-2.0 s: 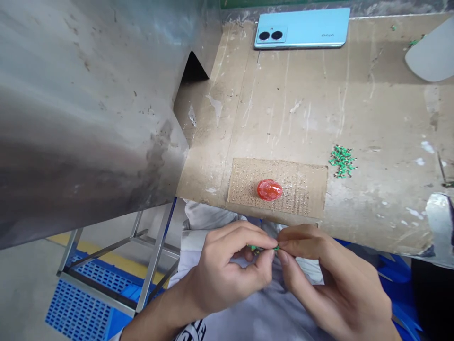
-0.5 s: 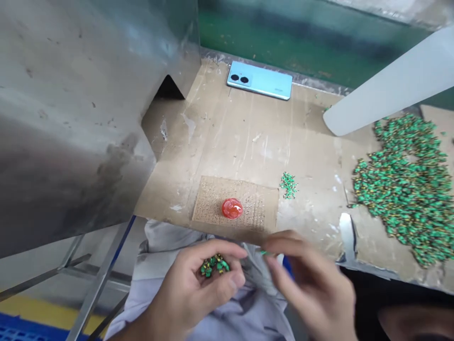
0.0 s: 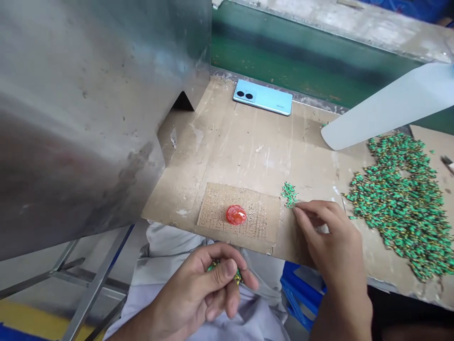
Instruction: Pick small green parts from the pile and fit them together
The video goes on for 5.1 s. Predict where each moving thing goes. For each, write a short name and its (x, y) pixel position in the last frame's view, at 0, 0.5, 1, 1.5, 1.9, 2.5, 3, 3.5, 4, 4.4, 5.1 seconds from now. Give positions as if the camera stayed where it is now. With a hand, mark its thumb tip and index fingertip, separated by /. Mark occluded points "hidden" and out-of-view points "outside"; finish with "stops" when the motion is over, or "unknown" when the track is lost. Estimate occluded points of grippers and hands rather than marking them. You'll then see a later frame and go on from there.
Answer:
handful of green and brass parts: (223, 270) (210, 268) (219, 273) (216, 264) (213, 256) (212, 259) (215, 263) (214, 264) (217, 260) (215, 263) (210, 267)
small green part: hidden hidden hidden (253, 232) (246, 217) (283, 206) (269, 204) (270, 203) (269, 205) (281, 203) (241, 269)
left hand: (241, 257)/(242, 268) (235, 255)/(230, 279) (245, 270)/(251, 283) (237, 260)/(245, 259) (227, 248)/(235, 230) (225, 249)/(236, 231) (227, 252)/(238, 229) (227, 251)/(238, 228) (226, 252)/(238, 228) (239, 261)/(238, 255) (244, 272)/(237, 262)
right hand: (299, 210)/(297, 209) (303, 211)/(303, 215) (255, 275)/(244, 271) (259, 241)/(254, 245) (251, 221)/(247, 224) (286, 212)/(283, 215) (273, 207)/(271, 211) (273, 204)/(272, 209) (274, 206)/(273, 213) (285, 210)/(283, 214) (245, 273)/(243, 280)

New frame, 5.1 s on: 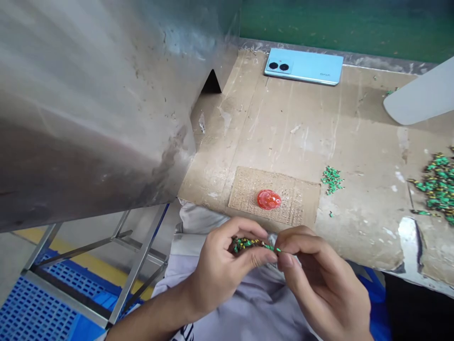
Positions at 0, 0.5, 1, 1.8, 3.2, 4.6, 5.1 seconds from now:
handful of green and brass parts: (244, 244) (237, 249) (237, 250) (239, 252) (255, 241) (252, 248) (256, 253)
small green part: (277, 249) (275, 256) (274, 260) (275, 260) hidden hidden hidden
left hand: (280, 252)/(272, 243) (286, 262)/(272, 258) (282, 262)/(278, 262) (279, 260)/(274, 262) (271, 242)/(281, 236) (283, 248)/(282, 263) (278, 249)/(287, 265)
right hand: (281, 254)/(280, 260) (278, 255)/(279, 265) (276, 257)/(274, 269) (278, 272)/(275, 266) (362, 232)/(350, 218) (326, 224)/(323, 230) (294, 258)/(285, 257)

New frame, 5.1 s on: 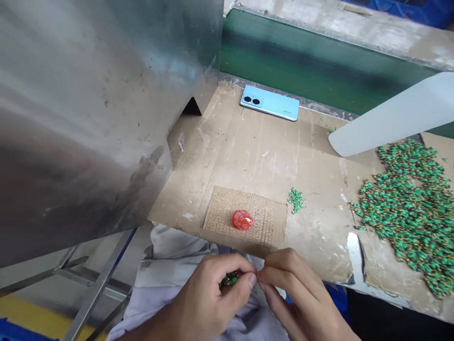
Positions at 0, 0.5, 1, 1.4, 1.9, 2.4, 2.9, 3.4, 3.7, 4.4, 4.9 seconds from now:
handful of green and brass parts: (229, 280) hidden hidden hidden hidden hidden hidden hidden hidden (213, 264) (210, 261)
small green part: hidden hidden (252, 221) (272, 221) (279, 210) (276, 208) (275, 213) (277, 211) (278, 210) (266, 272) (274, 271)
left hand: (251, 274)/(258, 292) (238, 263)/(250, 274) (237, 252)/(249, 238) (240, 253)/(252, 240) (239, 251)/(254, 237) (239, 251)/(254, 237) (238, 251)/(252, 238) (238, 250)/(254, 237) (238, 251)/(253, 241) (243, 258)/(238, 263) (233, 249)/(225, 263)
right hand: (264, 283)/(256, 283) (258, 267)/(250, 272) (258, 226)/(253, 228) (279, 227)/(275, 230) (284, 213)/(282, 218) (280, 209)/(279, 216) (280, 214)/(280, 221) (281, 213)/(281, 219) (283, 211)/(282, 218) (266, 275)/(266, 281) (274, 275)/(274, 280)

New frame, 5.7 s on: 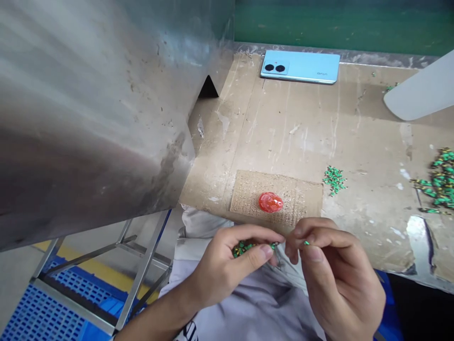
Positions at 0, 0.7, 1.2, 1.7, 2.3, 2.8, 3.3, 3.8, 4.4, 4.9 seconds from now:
handful of green and brass parts: (243, 249) (239, 246) (238, 247) (241, 249) (245, 256) (243, 259) (244, 253) (242, 254) (259, 258) (260, 268)
small green part: (306, 243) (277, 251) (276, 257) (280, 262) (286, 265) (279, 261) (278, 262) (280, 260) (310, 251) hidden
left hand: (277, 246)/(281, 241) (278, 254)/(277, 248) (277, 255)/(279, 254) (283, 262)/(280, 260) (293, 278)/(291, 265) (270, 263)/(282, 262) (270, 262)/(270, 266) (273, 264)/(281, 259) (295, 268)/(299, 265) (284, 244)/(289, 247)
right hand: (305, 243)/(304, 250) (281, 251)/(280, 257) (282, 255)/(276, 259) (284, 260)/(280, 267) (293, 273)/(287, 271) (294, 270)/(280, 270) (301, 283)/(275, 275) (305, 277)/(280, 275) (338, 256)/(322, 255) (358, 191)/(352, 189)

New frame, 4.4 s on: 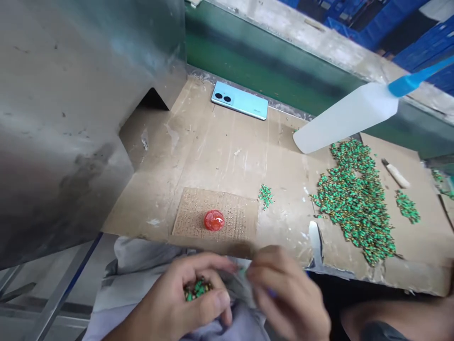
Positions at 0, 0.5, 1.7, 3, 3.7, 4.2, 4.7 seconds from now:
handful of green and brass parts: (197, 289) (195, 303) hidden hidden hidden hidden hidden
left hand: (230, 292)/(235, 286) (221, 268)/(227, 268) (221, 288)/(223, 315) (208, 259)/(225, 241) (208, 257)/(225, 240) (209, 257)/(224, 242) (208, 258)/(224, 245)
right hand: (263, 269)/(251, 272) (279, 207)/(277, 204) (233, 287)/(226, 293) (256, 210)/(255, 213) (250, 210)/(249, 214) (249, 213)/(248, 218) (251, 214)/(250, 217)

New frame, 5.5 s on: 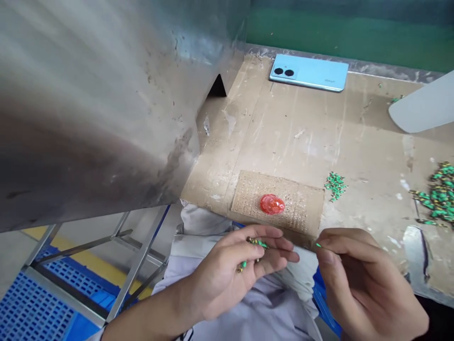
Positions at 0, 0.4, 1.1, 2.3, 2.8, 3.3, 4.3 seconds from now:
handful of green and brass parts: (252, 248) (255, 245) (247, 243) (246, 254) hidden hidden (246, 266)
small green part: (319, 245) (306, 255) (299, 252) (283, 266) (286, 276) (285, 276) (281, 270)
left hand: (271, 245)/(285, 238) (280, 245)/(280, 255) (280, 247)/(281, 244) (289, 267)/(287, 263) (282, 271)/(290, 277) (271, 267)/(290, 285) (275, 268)/(288, 271)
right hand: (314, 251)/(316, 252) (304, 261)/(308, 265) (298, 256)/(299, 262) (286, 264)/(285, 272) (289, 270)/(287, 281) (286, 282)/(285, 284) (289, 280)/(281, 274)

